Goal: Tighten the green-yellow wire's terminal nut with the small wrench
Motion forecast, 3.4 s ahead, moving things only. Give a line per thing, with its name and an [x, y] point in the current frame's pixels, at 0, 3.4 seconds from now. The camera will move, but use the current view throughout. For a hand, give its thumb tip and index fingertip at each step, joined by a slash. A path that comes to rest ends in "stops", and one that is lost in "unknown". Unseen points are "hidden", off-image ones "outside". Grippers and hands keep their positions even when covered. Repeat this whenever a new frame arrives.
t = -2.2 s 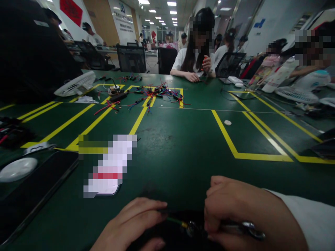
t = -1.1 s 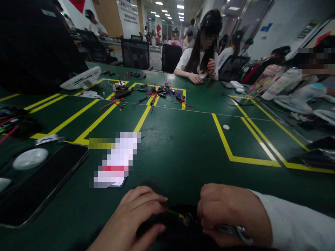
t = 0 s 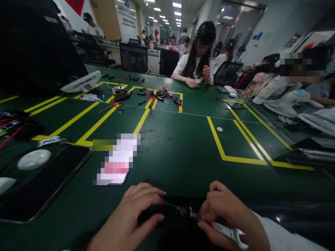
small silver wrench: [218, 226] [213, 213]
short green-yellow wire: [172, 205] [169, 224]
right hand: [203, 223]/[212, 230] [206, 223]/[207, 220]

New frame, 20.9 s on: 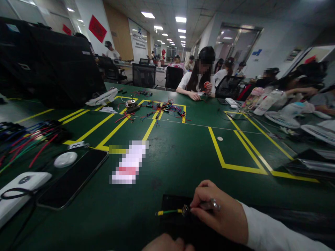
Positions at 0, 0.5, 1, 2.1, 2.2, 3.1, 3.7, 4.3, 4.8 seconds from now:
small silver wrench: [203, 206] [211, 200] [207, 214] [208, 211] [207, 212] [209, 207] [204, 210] [210, 206] [204, 209]
right hand: [196, 211]/[195, 212] [201, 207]/[200, 207] [201, 218]/[199, 216] [201, 213]/[202, 213] [200, 213]/[201, 213] [201, 209]/[203, 208] [199, 215]/[197, 214] [202, 208]/[203, 209] [198, 214]/[197, 214]

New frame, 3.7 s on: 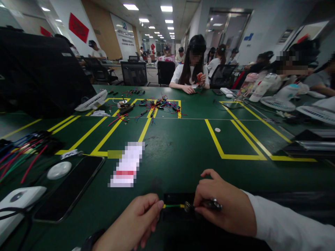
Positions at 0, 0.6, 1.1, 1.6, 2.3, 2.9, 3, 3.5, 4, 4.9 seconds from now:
small silver wrench: [205, 204] [210, 200] [205, 204] [205, 203] [205, 206] [208, 198] [211, 194] [206, 206] [204, 201] [206, 206]
right hand: [200, 210]/[198, 209] [203, 203]/[204, 203] [199, 210]/[198, 209] [200, 210]/[200, 211] [198, 211]/[199, 211] [201, 206]/[201, 206] [203, 202]/[203, 201] [198, 208]/[200, 211] [198, 208]/[198, 208] [196, 212]/[201, 211]

